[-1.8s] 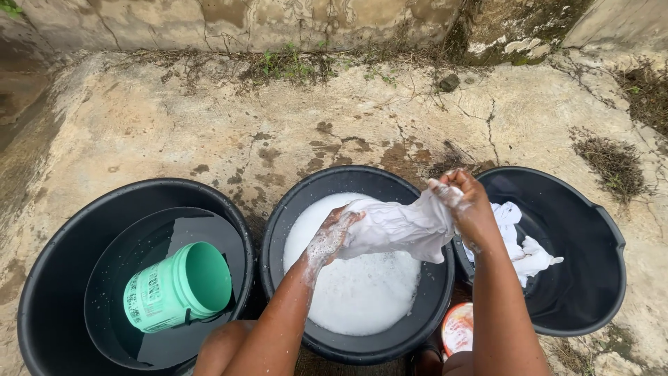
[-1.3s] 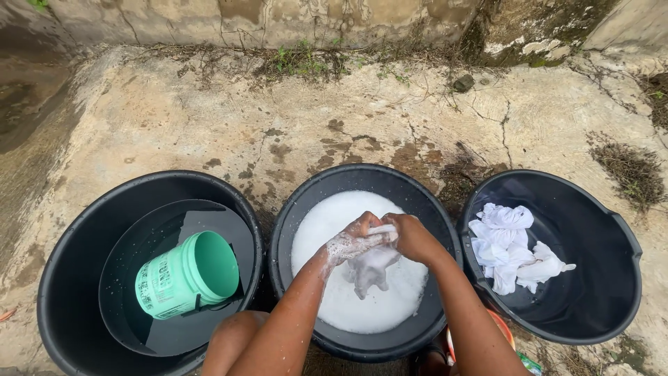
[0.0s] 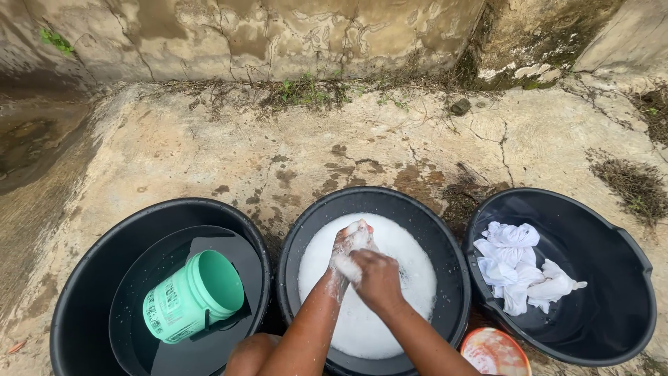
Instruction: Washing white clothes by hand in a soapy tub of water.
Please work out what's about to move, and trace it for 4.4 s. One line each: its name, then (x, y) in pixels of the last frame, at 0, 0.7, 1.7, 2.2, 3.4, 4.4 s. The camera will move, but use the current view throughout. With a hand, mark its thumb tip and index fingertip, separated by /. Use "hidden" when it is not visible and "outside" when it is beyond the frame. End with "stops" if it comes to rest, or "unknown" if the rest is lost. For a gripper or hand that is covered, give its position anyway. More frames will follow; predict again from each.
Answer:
wet white garment: (353, 261) (339, 268) (356, 253) (393, 237) (352, 264) (364, 276)
left hand: (364, 234)/(375, 232) (349, 236)/(371, 242) (362, 214)/(361, 226) (379, 254)/(373, 241) (370, 228)/(379, 240) (362, 244)/(370, 250)
right hand: (355, 264)/(354, 246) (338, 253)/(348, 270) (343, 253)/(360, 237) (406, 217)/(399, 219) (340, 265)/(348, 263) (366, 226)/(369, 245)

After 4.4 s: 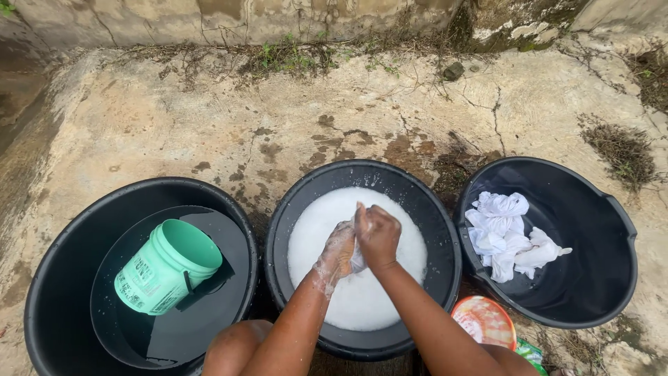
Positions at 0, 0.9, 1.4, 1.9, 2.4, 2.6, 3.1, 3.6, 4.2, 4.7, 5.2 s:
wet white garment: (358, 256) (407, 216) (375, 225) (368, 234) (356, 235) (357, 222) (362, 250) (381, 233) (363, 235) (352, 234) (353, 268)
left hand: (356, 223)/(364, 229) (362, 206)/(368, 206) (363, 197)/(367, 206) (363, 219)/(369, 225) (355, 218)/(365, 224) (360, 215)/(362, 223) (369, 213)/(367, 222) (366, 255)/(359, 239) (351, 207)/(354, 194) (352, 199)/(345, 202) (351, 218)/(357, 217)
right hand: (360, 206)/(363, 225) (470, 189)/(478, 168) (396, 214)/(403, 207) (361, 208)/(370, 219) (357, 218)/(361, 224) (350, 224)/(353, 233) (364, 227)/(359, 217) (418, 201)/(407, 194) (389, 219)/(384, 209) (359, 211)/(370, 237) (339, 235)/(339, 235)

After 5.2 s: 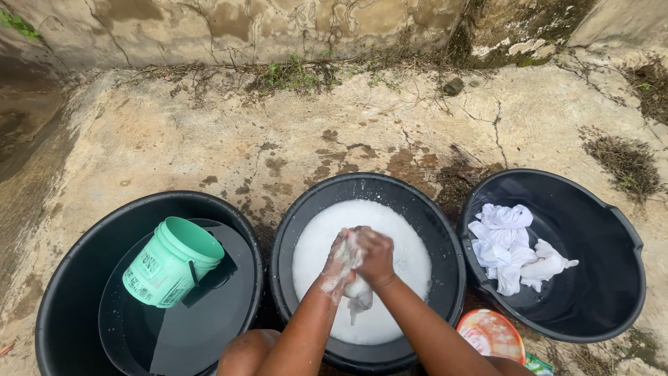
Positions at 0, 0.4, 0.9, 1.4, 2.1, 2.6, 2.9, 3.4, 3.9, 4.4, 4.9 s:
wet white garment: (358, 280) (364, 276) (354, 279) (371, 258) (402, 223) (413, 222) (390, 235) (369, 242) (398, 240) (376, 230) (340, 264)
left hand: (355, 231)/(361, 229) (355, 235)/(360, 235) (357, 241)/(362, 240) (362, 240)/(363, 233) (348, 229)/(347, 218) (329, 200)/(334, 197) (361, 191)/(374, 204) (333, 191)/(329, 202) (384, 239)/(383, 236) (354, 197)/(354, 211) (357, 212)/(362, 224)
right hand: (343, 247)/(343, 247) (367, 216)/(371, 237) (340, 240)/(332, 246) (388, 187)/(395, 209) (459, 188)/(466, 182) (469, 199)/(474, 181) (412, 234)/(405, 214) (398, 222)/(411, 231) (415, 194)/(412, 200) (401, 220)/(389, 210) (333, 251)/(338, 254)

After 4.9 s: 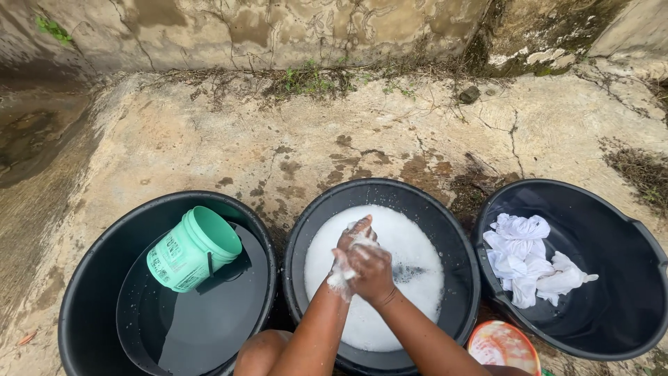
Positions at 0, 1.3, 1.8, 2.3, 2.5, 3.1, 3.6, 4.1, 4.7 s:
wet white garment: (347, 266) (387, 242) (383, 237) (369, 252) (360, 261) (389, 242) (395, 241) (365, 255) (409, 230)
left hand: (365, 214)/(369, 226) (349, 211)/(362, 217) (335, 197)/(345, 203) (352, 227)/(368, 226) (353, 228)/(369, 228) (378, 228)/(370, 234) (355, 216)/(357, 229) (335, 205)/(332, 189) (360, 243)/(360, 223)
right hand: (340, 253)/(345, 256) (393, 195)/(400, 214) (408, 216)/(403, 213) (361, 227)/(367, 232) (369, 243)/(368, 246) (412, 214)/(413, 221) (420, 219)/(426, 212) (389, 273)/(392, 252) (421, 237)/(409, 218)

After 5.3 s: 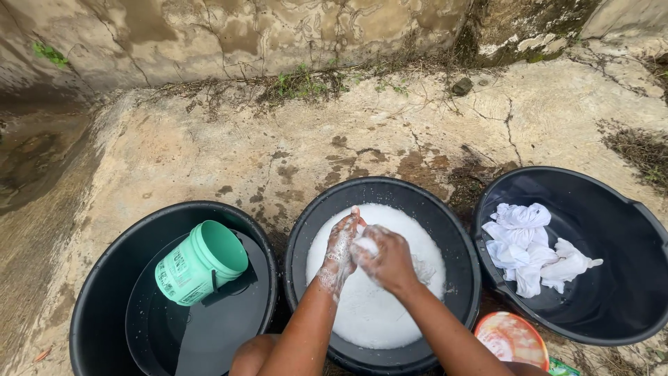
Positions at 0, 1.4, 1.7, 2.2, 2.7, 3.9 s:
wet white garment: (364, 247) (389, 250) (376, 263) (377, 281) (360, 281) (365, 268)
left hand: (354, 210)/(361, 225) (367, 264)/(363, 243) (363, 299)/(362, 281) (361, 290)/(354, 272) (365, 274)/(366, 282) (339, 282)/(330, 284)
right hand: (353, 246)/(359, 236) (416, 238)/(415, 236) (378, 278)/(394, 262) (397, 273)/(411, 257) (336, 288)/(347, 289) (435, 269)/(430, 256)

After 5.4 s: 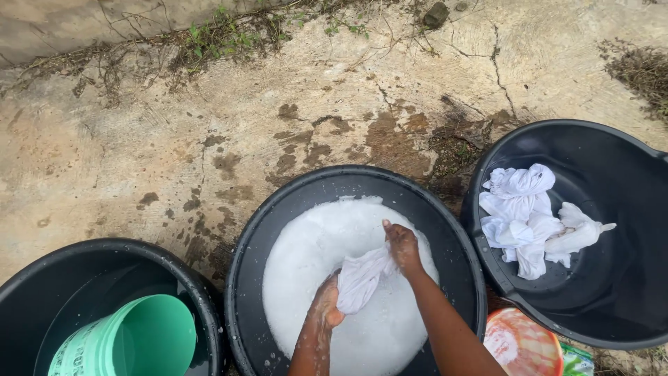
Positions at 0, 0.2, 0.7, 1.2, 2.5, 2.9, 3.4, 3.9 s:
wet white garment: (362, 277) (364, 269) (338, 288) (346, 285) (336, 273) (332, 275) (342, 267) (350, 293)
left hand: (336, 272)/(349, 271) (323, 265)/(333, 268) (321, 274)/(343, 266) (341, 268)/(350, 269) (327, 265)/(332, 253) (313, 242)/(328, 248) (338, 251)/(349, 257) (345, 262)/(352, 263)
right hand: (382, 224)/(390, 245) (425, 222)/(416, 238) (311, 318)/(329, 316) (337, 263)/(345, 272) (299, 308)/(319, 316) (327, 246)/(334, 272) (315, 295)/(334, 302) (340, 251)/(349, 267)

